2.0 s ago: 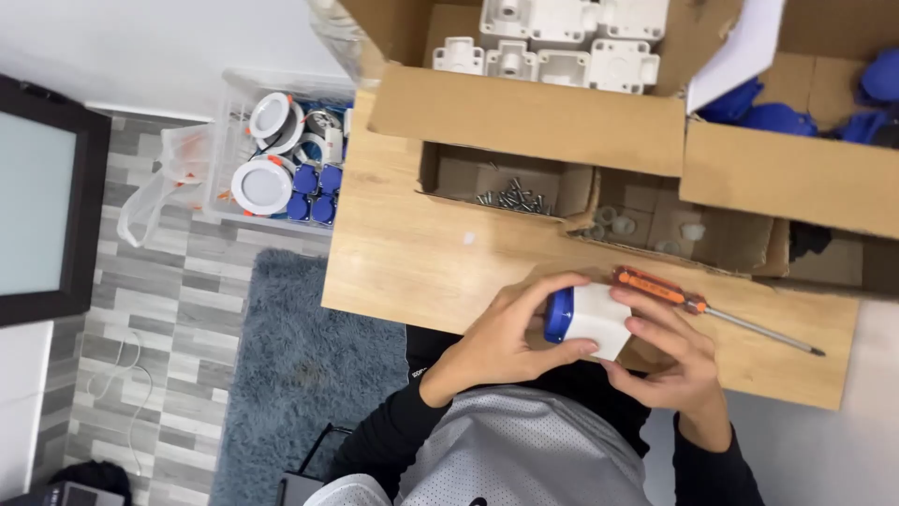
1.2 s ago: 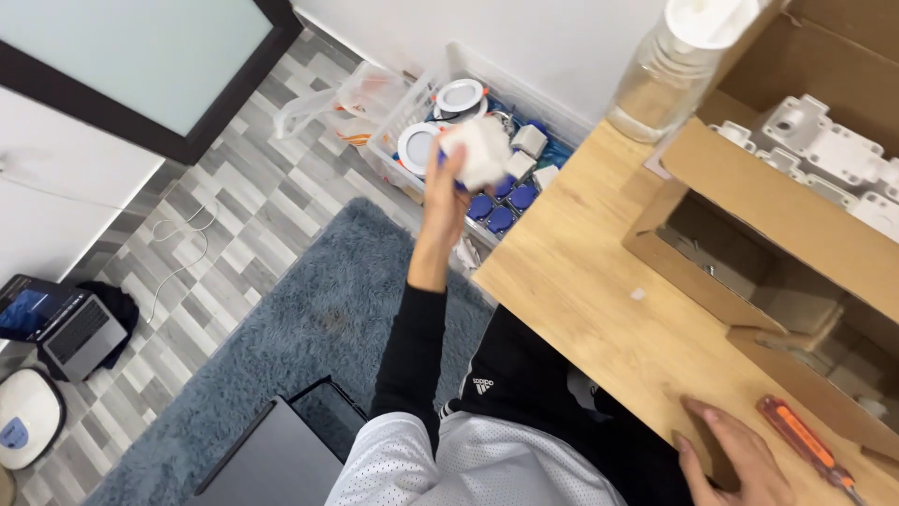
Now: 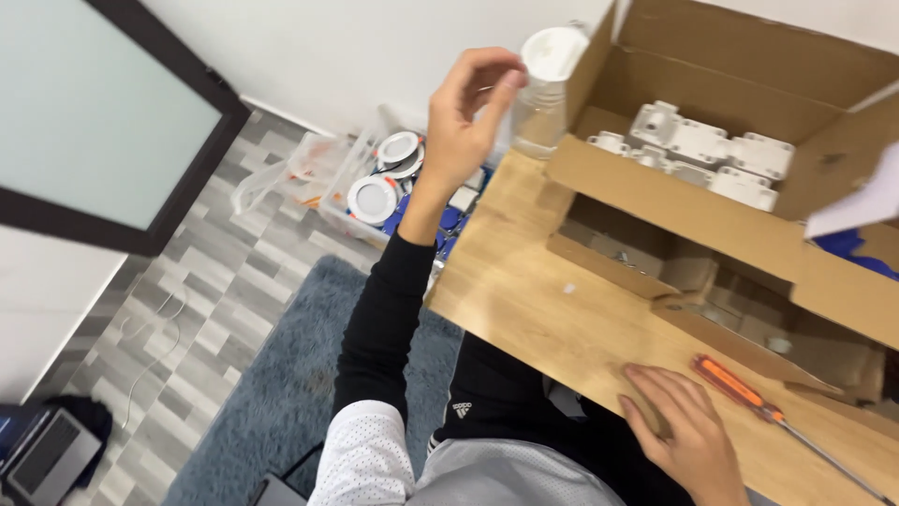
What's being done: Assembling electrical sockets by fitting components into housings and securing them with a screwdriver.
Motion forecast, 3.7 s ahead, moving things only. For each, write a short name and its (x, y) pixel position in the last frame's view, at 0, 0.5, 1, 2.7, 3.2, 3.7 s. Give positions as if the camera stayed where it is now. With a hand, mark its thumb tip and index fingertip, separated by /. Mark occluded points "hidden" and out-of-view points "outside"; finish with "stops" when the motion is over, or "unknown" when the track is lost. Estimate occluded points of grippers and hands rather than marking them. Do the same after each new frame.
white socket housing: (655, 124) (660, 123) (644, 121) (580, 322) stops
blue socket cover with black insert: (840, 243) (840, 243) (840, 243) (837, 235) (793, 317) (730, 433)
left hand: (515, 80)/(517, 66) (667, 126)/(664, 110) (655, 142)/(649, 119) (593, 349)/(584, 303) (595, 352)/(588, 301) (673, 453)/(677, 373)
right hand: (622, 401)/(627, 376) (625, 402)/(630, 378) (630, 399)/(633, 384) (823, 253)/(827, 220) unknown

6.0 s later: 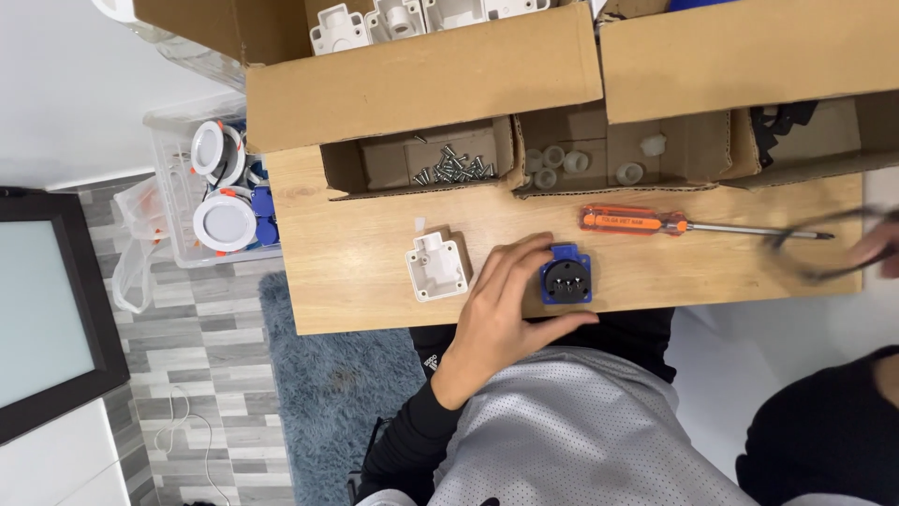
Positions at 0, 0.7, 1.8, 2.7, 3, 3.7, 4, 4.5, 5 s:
black rubber gasket: (823, 245) (582, 305) (567, 276) stops
left hand: (593, 321)/(551, 254) (564, 341)/(566, 332) (553, 297)/(563, 298) (556, 297)/(565, 296) (555, 297)/(559, 300) (574, 318)/(555, 294) (578, 307)/(563, 251) (581, 305)/(558, 253) (583, 307)/(556, 251)
right hand: (822, 254)/(836, 230) (613, 284)/(611, 270) (594, 290)/(592, 296) (592, 288)/(591, 301) (595, 288)/(590, 300) (602, 299)/(590, 300) (596, 305)/(589, 299) stops

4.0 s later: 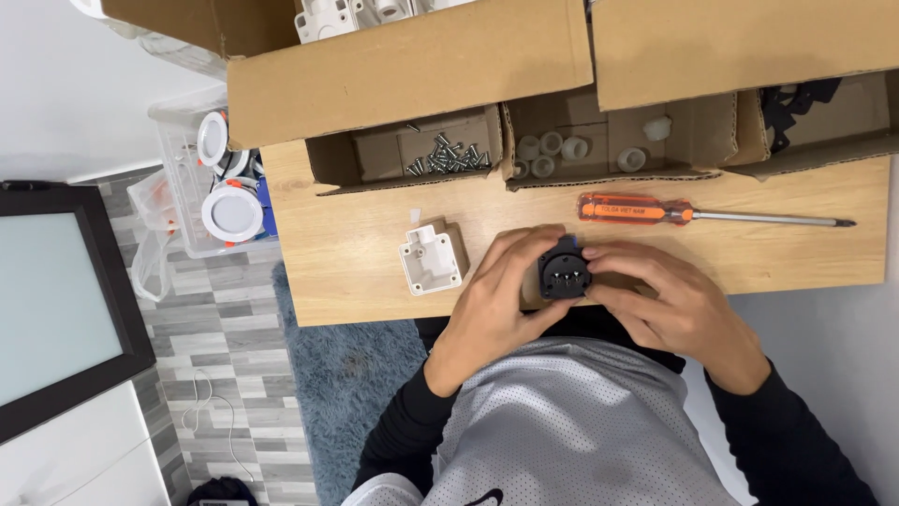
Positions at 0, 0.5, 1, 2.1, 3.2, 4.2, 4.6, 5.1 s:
white socket housing: (431, 260) (431, 260) (431, 260) (431, 260) (431, 260) (436, 260) (508, 259) (534, 274)
blue socket cover with black insert: (563, 270) (563, 268) (564, 269) (561, 271) (559, 311) (661, 285) (630, 282) (558, 277)
black rubber gasket: (563, 273) (563, 270) (564, 272) (561, 272) (557, 311) (657, 288) hidden hidden
left hand: (575, 299)/(557, 242) (578, 297)/(552, 243) (580, 299)/(550, 242) (571, 283)/(552, 254) (535, 321)/(532, 305) (404, 288)/(420, 234) (501, 295)/(477, 230) (546, 303)/(525, 243)
right hand: (593, 296)/(587, 291) (592, 296)/(589, 289) (589, 298)/(591, 290) (579, 264)/(574, 258) (594, 307)/(587, 278) (690, 318)/(658, 250) (638, 321)/(651, 260) (559, 311)/(564, 274)

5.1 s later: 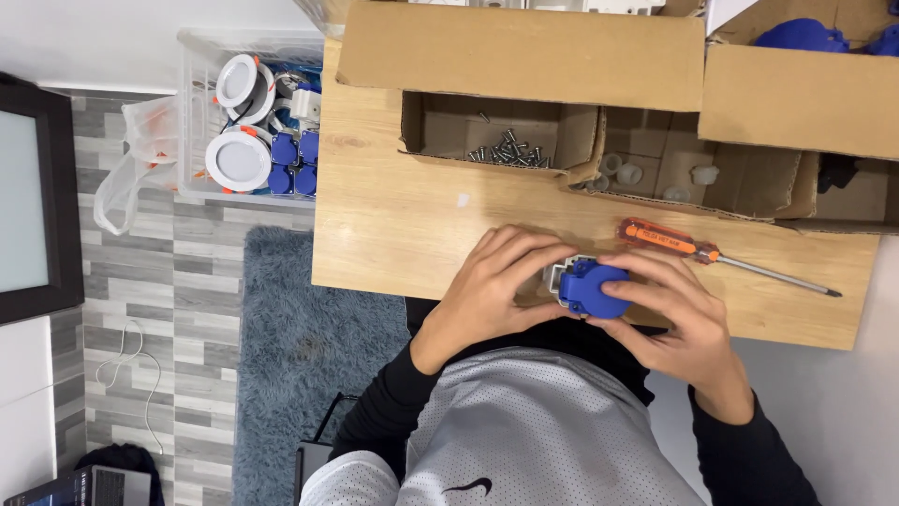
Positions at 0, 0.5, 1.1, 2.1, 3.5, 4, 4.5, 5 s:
white socket housing: (565, 282) (573, 285) (580, 281) (562, 285) (568, 307) (579, 332) (582, 341) (633, 296)
blue socket cover with black insert: (594, 288) (587, 285) (587, 283) (573, 285) (577, 322) (588, 356) (590, 369) (639, 342)
small white threaded plug: hidden hidden hidden hidden (638, 353) (623, 349) (622, 350) (646, 312)
left hand: (577, 310)/(573, 249) (583, 320)/(587, 249) (582, 309)/(596, 268) (594, 318)/(593, 267) (588, 348)/(579, 300) (604, 380)/(582, 339) (610, 383)/(581, 356) (654, 355)/(635, 330)
right hand: (587, 319)/(606, 285) (587, 322)/(593, 284) (583, 310)/(587, 284) (581, 173)/(609, 214) (629, 359)/(644, 341) (615, 359)/(628, 346) (626, 351)/(630, 340) (650, 321)/(658, 298)

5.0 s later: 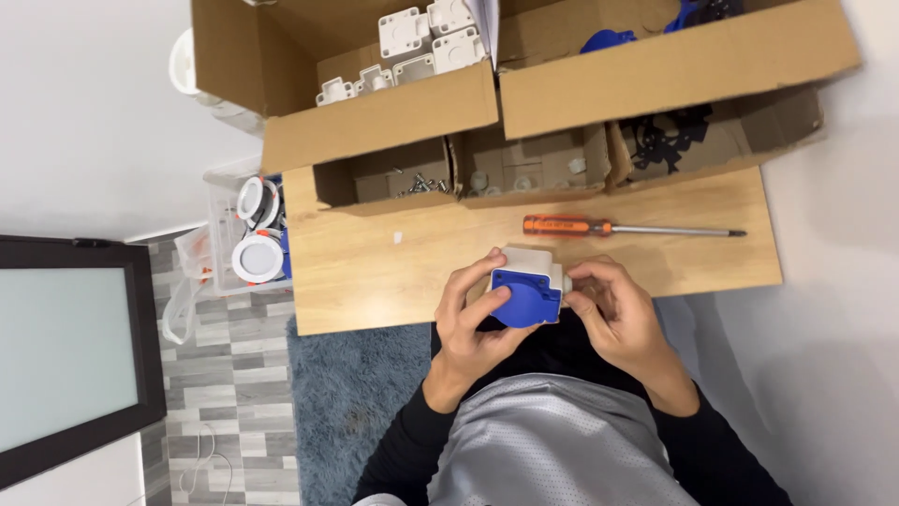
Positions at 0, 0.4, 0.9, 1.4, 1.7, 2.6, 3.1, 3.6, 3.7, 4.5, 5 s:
white socket housing: (528, 267) (545, 226) (516, 244) (490, 267) (502, 266) (480, 265) (460, 257) (458, 259) (458, 262) (470, 294) (470, 294)
blue socket cover with black insert: (524, 299) (536, 264) (513, 282) (505, 311) (508, 302) (496, 271) (494, 268) (492, 265) (491, 267) (471, 287) (471, 287)
small white threaded plug: (566, 284) (578, 269) (559, 275) (541, 278) (545, 280) hidden hidden hidden hidden hidden hidden
orange-handled screwdriver: (601, 228) (601, 228) (601, 228) (601, 228) (601, 228) (550, 197) (521, 179) (444, 174) (450, 176) (659, 243) (681, 249)
small metal screw: hidden hidden hidden hidden hidden hidden hidden hidden (348, 175) (431, 267) (447, 277)
left hand: (549, 310)/(507, 287) (562, 285)/(521, 246) (534, 298)/(498, 265) (503, 305)/(481, 304) (523, 311)/(487, 293) (518, 288)/(473, 254) (508, 282)/(473, 254) (502, 278)/(472, 248) (504, 281)/(468, 248) (427, 288)/(422, 260) (437, 290)/(430, 276)
right hand: (572, 291)/(572, 269) (576, 281)/(577, 261) (559, 277)/(554, 283) (553, 283)/(536, 288) (554, 278)/(550, 294) unknown

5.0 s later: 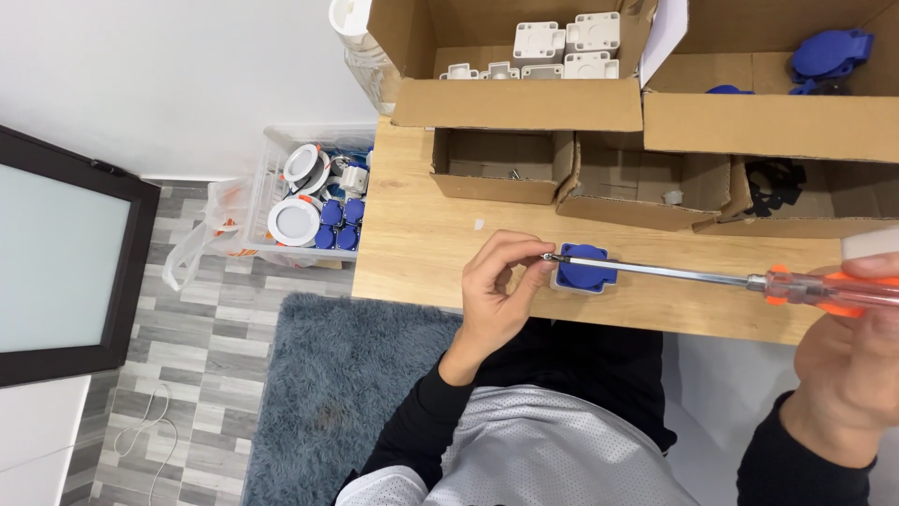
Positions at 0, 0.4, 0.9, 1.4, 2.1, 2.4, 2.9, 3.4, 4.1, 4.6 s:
orange-handled screwdriver: (775, 285) (757, 278) (746, 242) (688, 205) (671, 200) (675, 196) (664, 198) (671, 201) (662, 204) (660, 202)
small metal screw: (549, 257) (564, 259) (625, 261) (625, 231) (624, 240) (638, 235) (627, 241) (639, 237) hidden hidden
left hand: (551, 263)/(549, 247) (556, 261)/(562, 249) (622, 297)/(598, 260) (613, 294)/(590, 264) stops
right hand: (888, 308)/(846, 264) (855, 303)/(825, 257) (796, 237)/(861, 173) (700, 198)/(793, 113) (620, 192)/(704, 119) (688, 207)/(688, 108) (628, 192)/(706, 118) (701, 211)/(690, 100) (586, 200)/(677, 128) (651, 202)/(660, 131)

